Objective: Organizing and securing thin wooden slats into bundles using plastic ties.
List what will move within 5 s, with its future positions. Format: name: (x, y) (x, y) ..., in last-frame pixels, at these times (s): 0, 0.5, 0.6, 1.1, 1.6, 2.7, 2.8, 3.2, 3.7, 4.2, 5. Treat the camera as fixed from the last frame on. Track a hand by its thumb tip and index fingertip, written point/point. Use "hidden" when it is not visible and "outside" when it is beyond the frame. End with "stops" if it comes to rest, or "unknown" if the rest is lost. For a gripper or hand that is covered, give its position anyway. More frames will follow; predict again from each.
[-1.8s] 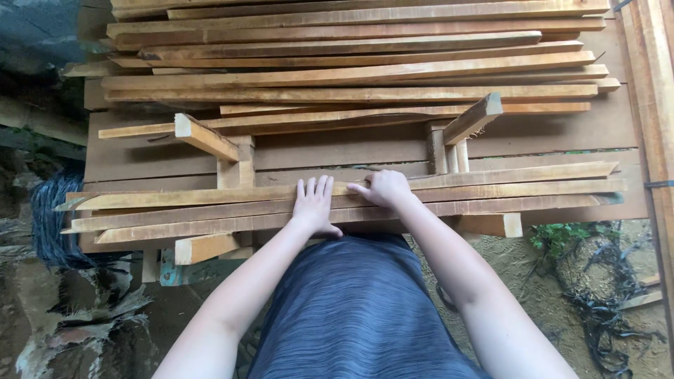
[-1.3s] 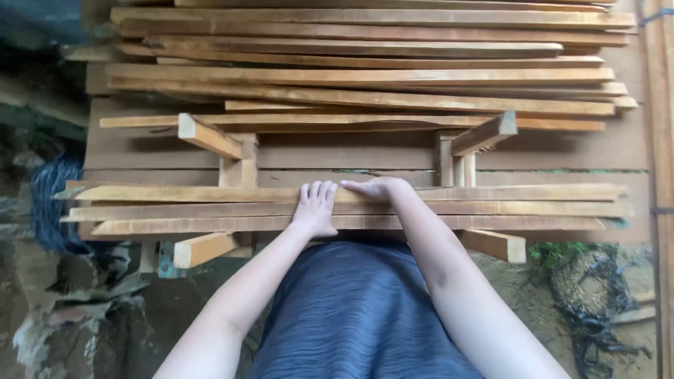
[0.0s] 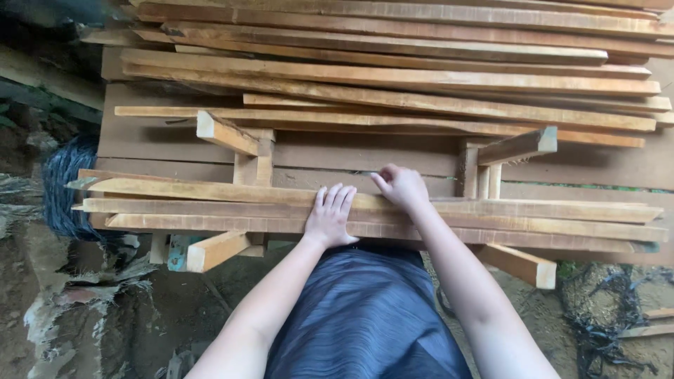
bunch of thin wooden slats: (365, 214) (360, 213) (361, 212) (360, 213) (353, 212) (358, 212) (355, 211) (362, 213) (367, 208) (364, 207) (366, 176)
left hand: (352, 238)/(353, 189) (349, 239)/(350, 188) (348, 238)/(349, 188) (333, 234)/(347, 192) (306, 233)/(317, 181) (317, 237)/(322, 201) (318, 237)/(321, 202) (311, 243)/(313, 241) (301, 202)/(301, 214) (296, 193)/(302, 205) (287, 157)/(298, 174)
right hand: (372, 182)/(380, 182) (396, 241)/(386, 192) (396, 238)/(386, 191) (388, 242)/(384, 195) (391, 241)/(383, 193) (375, 241)/(386, 188) (376, 242)/(387, 189) (404, 235)/(409, 229) (459, 226)/(441, 238) (473, 205)/(449, 215) (466, 168)/(444, 184)

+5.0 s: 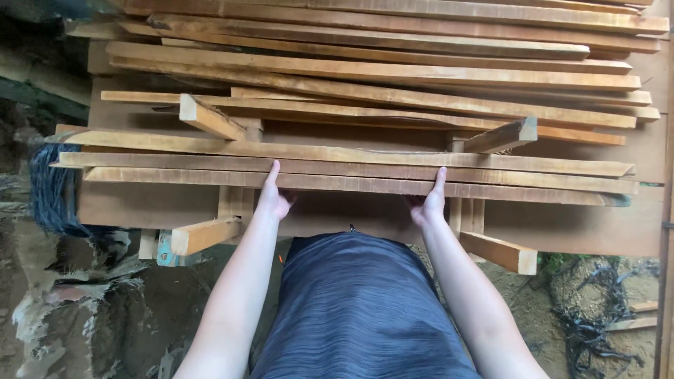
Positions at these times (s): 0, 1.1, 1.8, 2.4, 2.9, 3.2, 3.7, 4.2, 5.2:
bunch of thin wooden slats: (353, 168) (346, 174) (351, 166) (359, 172) (365, 173) (362, 168) (383, 172) (398, 171) (418, 172)
left hand: (274, 150)/(287, 169) (304, 206)/(299, 198) (298, 208)/(287, 170) (370, 190)/(356, 154) (410, 199)/(405, 160) (407, 198)/(403, 159) (450, 187)/(423, 164) (545, 208)/(556, 157) (514, 204)/(522, 159)
right hand: (449, 158)/(430, 177) (390, 206)/(420, 198) (378, 213)/(398, 181) (467, 170)/(477, 150) (486, 210)/(518, 180) (486, 210)/(516, 181) (535, 209)/(559, 190) (569, 185)/(579, 172) (582, 180)/(590, 172)

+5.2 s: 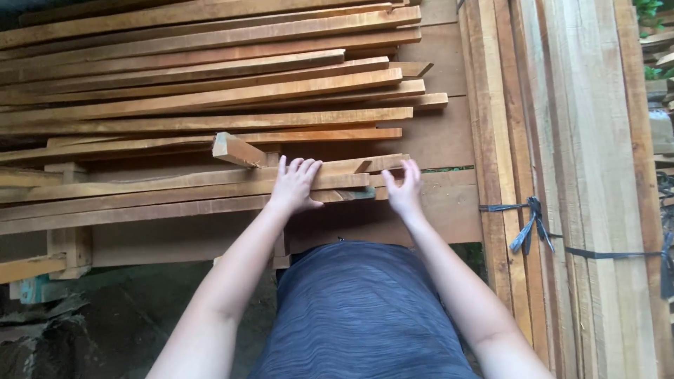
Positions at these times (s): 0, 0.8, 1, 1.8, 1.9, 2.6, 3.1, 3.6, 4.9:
bunch of thin wooden slats: (158, 197) (163, 193) (166, 186) (160, 183) (158, 186) (143, 185) (130, 189) (127, 194) (125, 196)
left hand: (319, 206)/(318, 162) (336, 210)/(330, 159) (341, 209)/(335, 158) (337, 204)/(339, 157) (330, 204)/(334, 157) (317, 208)/(311, 160) (296, 210)/(288, 161) (301, 212)/(286, 162) (303, 213)/(288, 162)
right hand: (384, 173)/(401, 163) (384, 171)/(405, 160) (386, 168)/(408, 159) (386, 165)/(411, 157) (383, 165)/(407, 156) (391, 146)/(384, 157) (366, 145)/(365, 153) (362, 157)/(361, 163) (388, 142)/(366, 146)

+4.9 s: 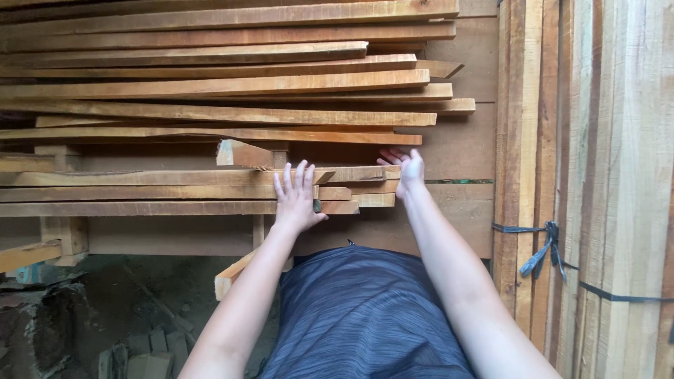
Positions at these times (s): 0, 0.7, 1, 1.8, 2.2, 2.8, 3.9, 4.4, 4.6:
bunch of thin wooden slats: (142, 194) (145, 187) (146, 185) (152, 179) (152, 178) (153, 182) stops
left hand: (322, 219)/(310, 166) (337, 203)/(314, 162) (335, 198)/(316, 164) (369, 208)/(376, 157) (373, 207)/(375, 156) (373, 181)/(372, 162) (369, 183)/(369, 164) (376, 183)/(377, 164) (380, 185)/(381, 166)
right hand: (418, 148)/(393, 149) (426, 156)/(390, 156) (441, 149)/(406, 145) (447, 138)/(409, 141) (442, 147)/(407, 147) (392, 149)/(376, 159) (384, 157)/(372, 165) (389, 149)/(371, 160) (393, 151)/(374, 162)

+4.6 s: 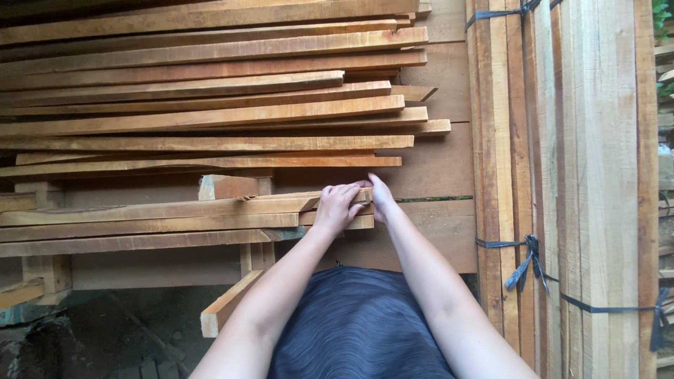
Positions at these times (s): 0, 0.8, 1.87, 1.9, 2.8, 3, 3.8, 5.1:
bunch of thin wooden slats: (132, 224) (129, 226) (106, 239) (106, 237) (156, 234) (152, 233) (152, 229) (153, 226)
left hand: (362, 207)/(361, 189) (364, 207)/(366, 188) (282, 244)/(282, 193) (282, 244)/(283, 192) (333, 243)/(329, 187) (325, 237)/(327, 189) stops
right hand: (373, 172)/(355, 184) (372, 173)/(359, 183) (307, 241)/(303, 213) (307, 241)/(304, 213) (385, 234)/(385, 205) (389, 198)/(393, 187) (383, 158)/(360, 172) (410, 175)/(393, 189)

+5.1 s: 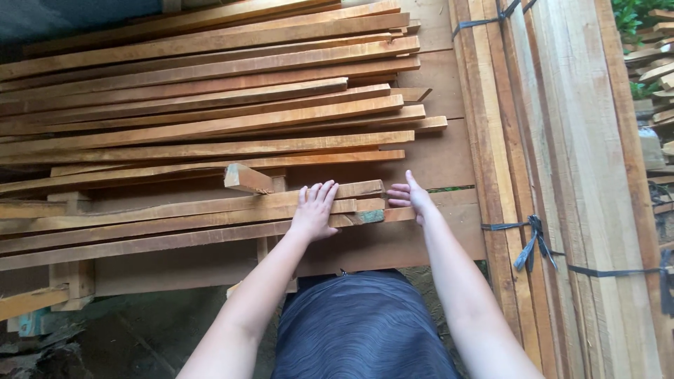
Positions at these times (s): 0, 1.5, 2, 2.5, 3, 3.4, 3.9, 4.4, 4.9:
thin wooden slat with orange end: (179, 169) (179, 169) (179, 169) (179, 169) (186, 172) (192, 176) stops
left hand: (334, 233)/(334, 185) (328, 231)/(320, 187) (355, 227)/(348, 184) (379, 227)/(375, 180) (356, 228)/(352, 181) stops
right hand: (410, 169)/(394, 186) (384, 173)/(370, 178) (387, 167)/(379, 178) (393, 176)/(392, 179) (380, 158)/(370, 163) (372, 168)/(373, 166) (373, 171)/(370, 179) (385, 162)/(371, 176) (393, 153)/(375, 167)

